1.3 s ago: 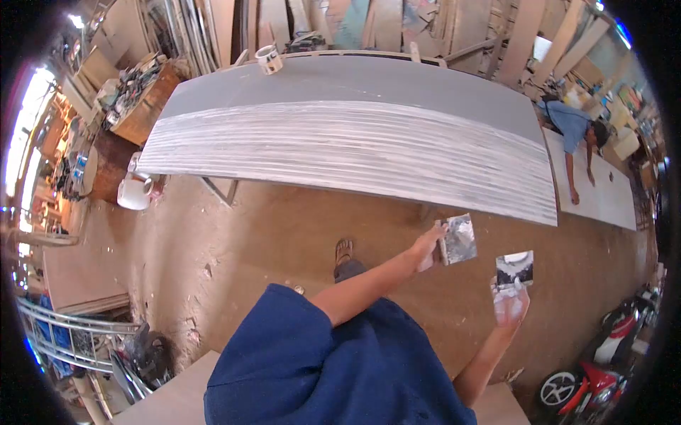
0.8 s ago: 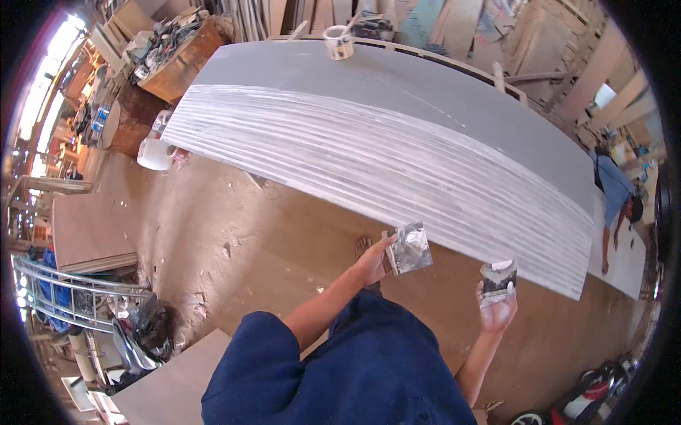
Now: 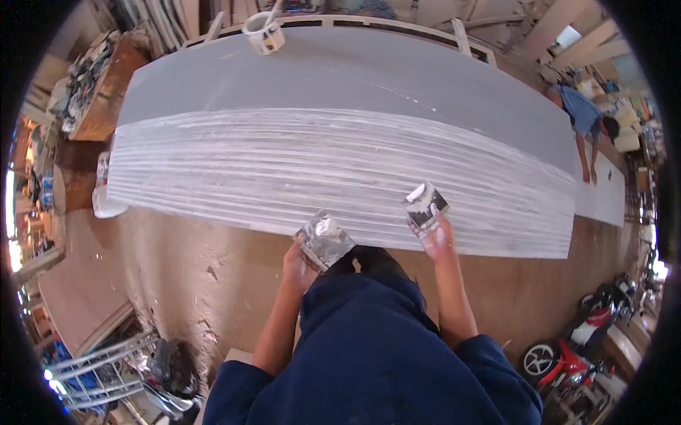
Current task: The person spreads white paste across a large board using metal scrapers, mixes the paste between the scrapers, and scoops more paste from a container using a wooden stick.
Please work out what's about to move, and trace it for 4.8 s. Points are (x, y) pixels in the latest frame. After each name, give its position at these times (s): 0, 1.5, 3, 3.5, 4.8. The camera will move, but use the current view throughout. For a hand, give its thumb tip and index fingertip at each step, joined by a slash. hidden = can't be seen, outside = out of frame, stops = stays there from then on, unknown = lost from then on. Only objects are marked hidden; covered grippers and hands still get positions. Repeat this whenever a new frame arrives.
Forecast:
smaller black and silver scraper: (425, 205) (412, 170) (412, 189) (407, 182) (456, 187)
right hand: (435, 208)/(425, 199) (412, 184)/(411, 168) (416, 201)/(410, 185) (411, 195)/(405, 178) (460, 200)/(456, 183)

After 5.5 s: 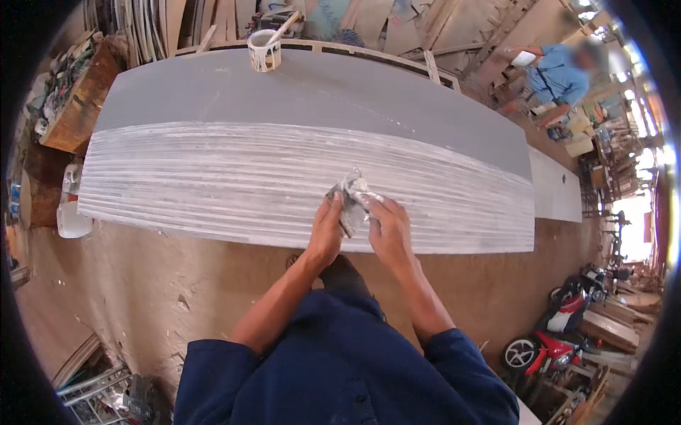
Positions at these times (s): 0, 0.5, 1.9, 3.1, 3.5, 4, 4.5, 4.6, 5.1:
wide metal scraper: (350, 199) (331, 244) (418, 229) (431, 218) (389, 263) (404, 293) (412, 288) (414, 288) (428, 285)
smaller black and silver scraper: (367, 199) (441, 186) (457, 195) (420, 188) (359, 246) (374, 288) (382, 284) (385, 284) (400, 282)
small narrow scraper strip: hidden hidden hidden hidden (341, 164) (286, 139) (295, 140) (301, 140) (335, 143)
left hand: (335, 195)/(347, 191) (310, 233)/(325, 227) (405, 217)/(411, 217) (413, 212)/(422, 212) (367, 278)/(373, 265) (389, 314)/(388, 298) (398, 311)/(396, 293) (401, 311)/(399, 293) (415, 308)/(412, 290)
right hand: (373, 218)/(365, 200) (443, 194)/(439, 184) (463, 201)/(459, 191) (427, 195)/(419, 194) (344, 166)/(332, 161) (296, 139)/(281, 141) (308, 141)/(293, 142) (313, 140)/(299, 141) (347, 141)/(334, 145)

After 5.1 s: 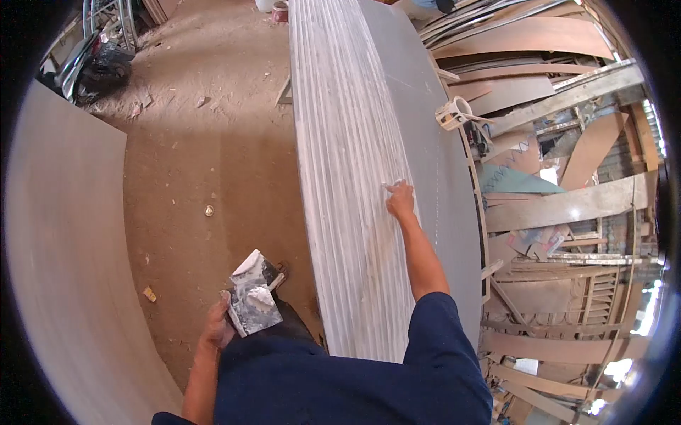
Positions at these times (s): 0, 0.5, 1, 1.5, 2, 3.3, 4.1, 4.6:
wide metal scraper: (255, 308) (253, 360) (270, 400) (276, 409) (278, 414) (349, 424) (280, 392) (249, 411)
smaller black and silver scraper: (254, 270) (250, 329) (270, 375) (278, 386) (284, 391) (368, 411) (300, 376) (261, 395)
small narrow scraper strip: (387, 187) (398, 238) (403, 297) (405, 329) (396, 343) hidden (345, 410) (372, 374)
left hand: (225, 292)/(246, 289) (224, 348)/(243, 345) (246, 390)/(262, 387) (252, 401)/(268, 398) (257, 404)/(272, 401) (348, 417)/(356, 414) (263, 382)/(280, 378) (230, 406)/(247, 399)
right hand: (393, 199)/(385, 186) (400, 250)/(393, 237) (408, 308)/(401, 296) (410, 339)/(403, 328) (401, 354)/(395, 344) outside (336, 417)/(345, 405) (372, 385)/(369, 372)

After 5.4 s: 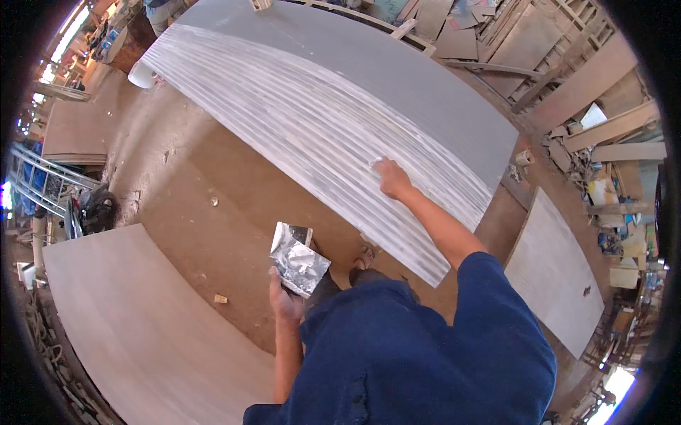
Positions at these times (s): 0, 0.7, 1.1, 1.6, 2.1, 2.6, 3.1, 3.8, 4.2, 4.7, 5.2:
wide metal scraper: (301, 267) (306, 265) (309, 264) (297, 262) (264, 223) (269, 206) (297, 219) (307, 205) stops
smaller black and silver scraper: (292, 237) (311, 235) (323, 234) (316, 233) (323, 244) (296, 221) (385, 235) (444, 239) (436, 229) (438, 227) (448, 235)
small narrow scraper strip: (376, 166) (445, 276) (473, 330) (379, 279) hidden hidden hidden hidden hidden hidden hidden
right hand: (385, 178)/(374, 167) (421, 247)/(421, 245) (471, 332)/(476, 328) (370, 286)/(379, 276) (318, 253)/(322, 243) (297, 233)/(305, 218) (390, 243)/(395, 229) (440, 248)/(447, 234) (435, 245)/(436, 230) (437, 241)/(438, 223) (444, 248)/(448, 231)

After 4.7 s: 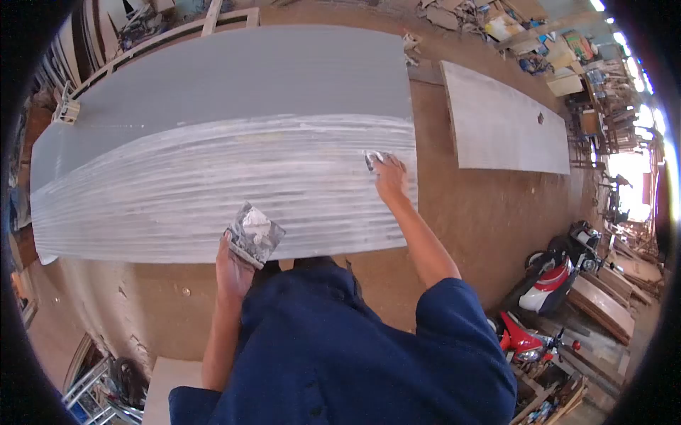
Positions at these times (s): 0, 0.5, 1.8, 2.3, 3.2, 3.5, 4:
wide metal scraper: (254, 235) (254, 233) (258, 248) (260, 250) (181, 271) (203, 277) (201, 267)
smaller black and silver scraper: (375, 160) (388, 161) (339, 107) (346, 85) (232, 264) (244, 261) (385, 150)
small narrow scraper strip: hidden hidden (318, 105) (321, 89) (199, 249) (218, 259) hidden
left hand: (227, 234)/(245, 222) (226, 231)/(245, 220) (239, 269)/(245, 253) (244, 272)/(246, 254) (188, 296)/(188, 278) (194, 299)/(193, 284) (187, 284)/(189, 267)
right hand: (383, 173)/(372, 158) (393, 174)/(385, 158) (338, 107)/(318, 111) (336, 83)/(320, 89) (253, 253)/(202, 249) (248, 257)/(213, 258) (389, 149)/(392, 140)

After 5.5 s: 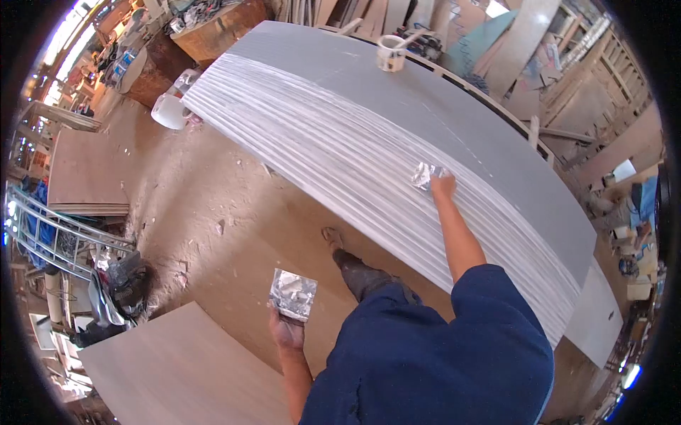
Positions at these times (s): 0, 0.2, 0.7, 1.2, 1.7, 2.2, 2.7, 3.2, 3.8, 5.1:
wide metal scraper: (293, 294) (253, 255) (189, 186) (142, 148) (141, 83) (150, 57) (138, 69) (142, 83) (175, 125) (332, 37)
smaller black and silver scraper: (428, 176) (378, 145) (276, 93) (228, 77) (151, 62) (153, 51) (151, 62) (148, 86) (174, 120) (376, 76)
left hand: (269, 300)/(281, 284) (231, 262)/(245, 249) (174, 193)/(184, 185) (131, 152)/(140, 148) (133, 87)/(139, 84) (144, 60)/(149, 57) (132, 74)/(137, 70) (137, 86)/(143, 83) (175, 111)/(181, 117) (322, 30)/(335, 37)
right hand: (432, 174)/(443, 170) (380, 142)/(395, 138) (279, 90)/(287, 88) (229, 74)/(237, 71) (154, 62)/(154, 59) (156, 53)/(151, 49) (150, 67)/(149, 63) (147, 86)/(150, 86) (170, 129)/(175, 123) (376, 75)/(388, 75)

